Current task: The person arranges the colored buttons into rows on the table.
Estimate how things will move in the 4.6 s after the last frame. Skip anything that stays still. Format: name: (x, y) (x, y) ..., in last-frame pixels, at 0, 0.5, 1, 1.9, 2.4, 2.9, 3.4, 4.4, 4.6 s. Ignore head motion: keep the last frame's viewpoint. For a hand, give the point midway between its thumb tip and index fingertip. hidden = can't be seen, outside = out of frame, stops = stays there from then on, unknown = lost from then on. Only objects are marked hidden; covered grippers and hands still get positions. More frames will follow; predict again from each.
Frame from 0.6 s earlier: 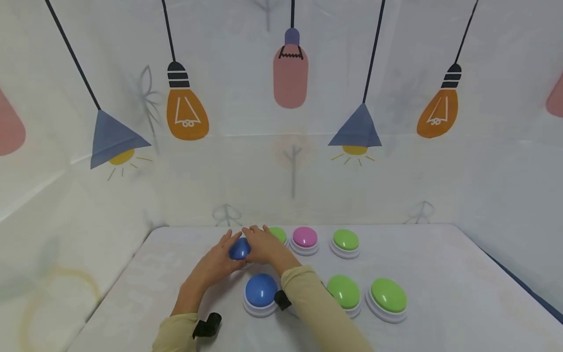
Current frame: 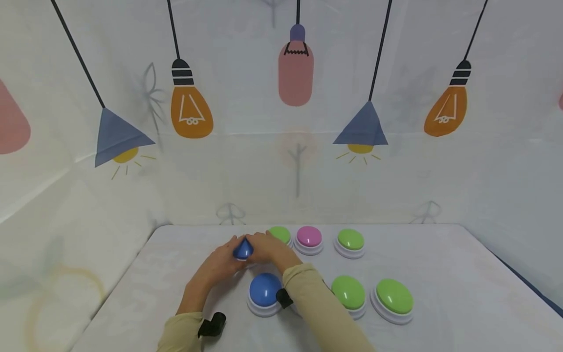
blue button with white base: (243, 250) (243, 252) (244, 253) (250, 252) (254, 257) (258, 282) (261, 314) (258, 338) (257, 342)
left hand: (245, 253) (243, 254) (244, 255) (249, 253) (252, 257) (257, 284) (263, 317) (259, 341) (258, 345)
right hand: (243, 253) (243, 254) (245, 253) (250, 252) (253, 256) (259, 282) (261, 316) (262, 344) (260, 349)

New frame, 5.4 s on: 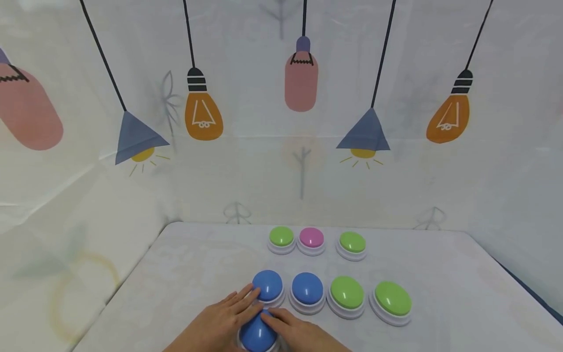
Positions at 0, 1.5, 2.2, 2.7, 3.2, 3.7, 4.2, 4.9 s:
left hand: (259, 337) (258, 294) (270, 249) (278, 238) (281, 238) (280, 242) stops
right hand: (261, 348) (291, 282) (297, 247) (286, 240) (284, 239) (286, 243) stops

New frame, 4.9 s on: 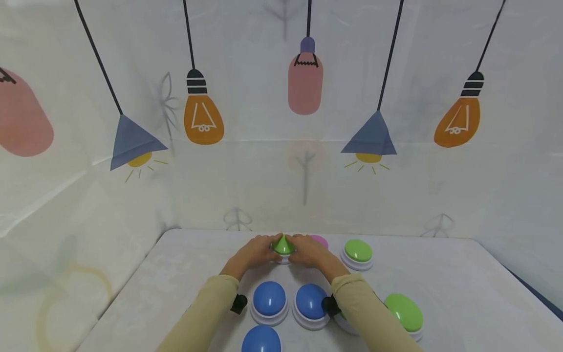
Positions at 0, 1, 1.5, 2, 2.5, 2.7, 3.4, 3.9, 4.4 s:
green button with white base: (283, 247) (285, 246) (291, 247) (298, 254) (303, 267) (307, 276) (319, 321) (318, 338) (318, 351)
left hand: (283, 251) (283, 249) (292, 249) (298, 259) (303, 275) (306, 285) (323, 335) outside outside
right hand: (289, 252) (289, 250) (291, 248) (299, 257) (307, 271) (309, 281) (320, 327) (318, 347) outside

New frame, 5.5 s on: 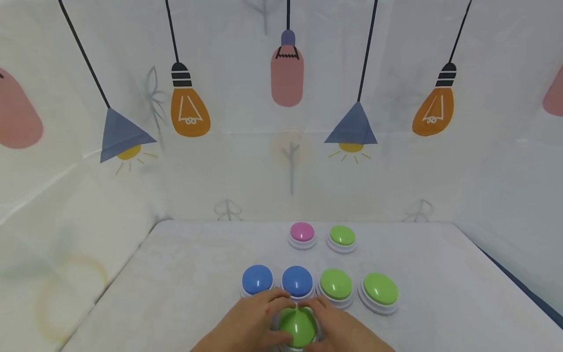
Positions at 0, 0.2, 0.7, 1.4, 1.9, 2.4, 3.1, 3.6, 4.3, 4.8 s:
left hand: (297, 329) (292, 313) (295, 273) (300, 246) (301, 232) (296, 228) (300, 231) stops
right hand: (298, 335) (302, 319) (316, 277) (316, 264) (313, 237) (317, 229) (309, 233) (305, 233) stops

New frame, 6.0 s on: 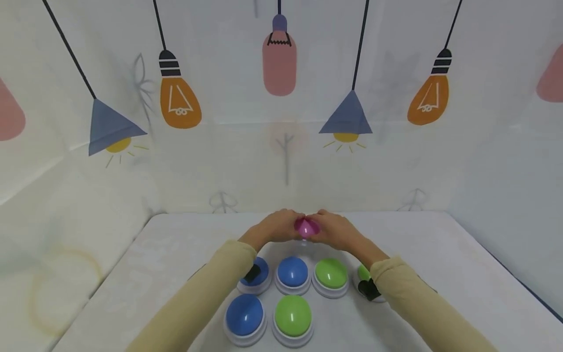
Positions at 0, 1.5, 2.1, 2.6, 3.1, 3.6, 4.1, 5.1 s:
pink button with white base: (306, 229) (330, 251) (344, 287) (342, 308) (338, 325) stops
left hand: (307, 230) (327, 256) (339, 305) (340, 338) outside outside outside (329, 263)
right hand: (308, 232) (333, 254) (348, 291) (342, 313) (337, 331) (337, 333) (337, 331) (353, 269)

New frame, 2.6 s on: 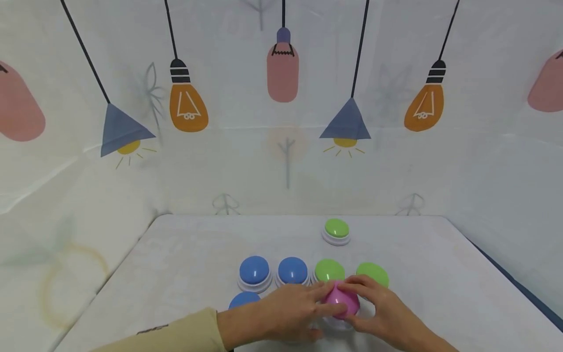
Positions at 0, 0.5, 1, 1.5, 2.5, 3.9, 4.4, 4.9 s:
pink button with white base: (341, 304) (338, 321) stops
left hand: (339, 331) (335, 350) (333, 349) (332, 346) (329, 261) (330, 227) (329, 231) (329, 235)
right hand: (341, 307) (336, 325) (336, 326) (336, 324) (352, 267) (343, 228) stops

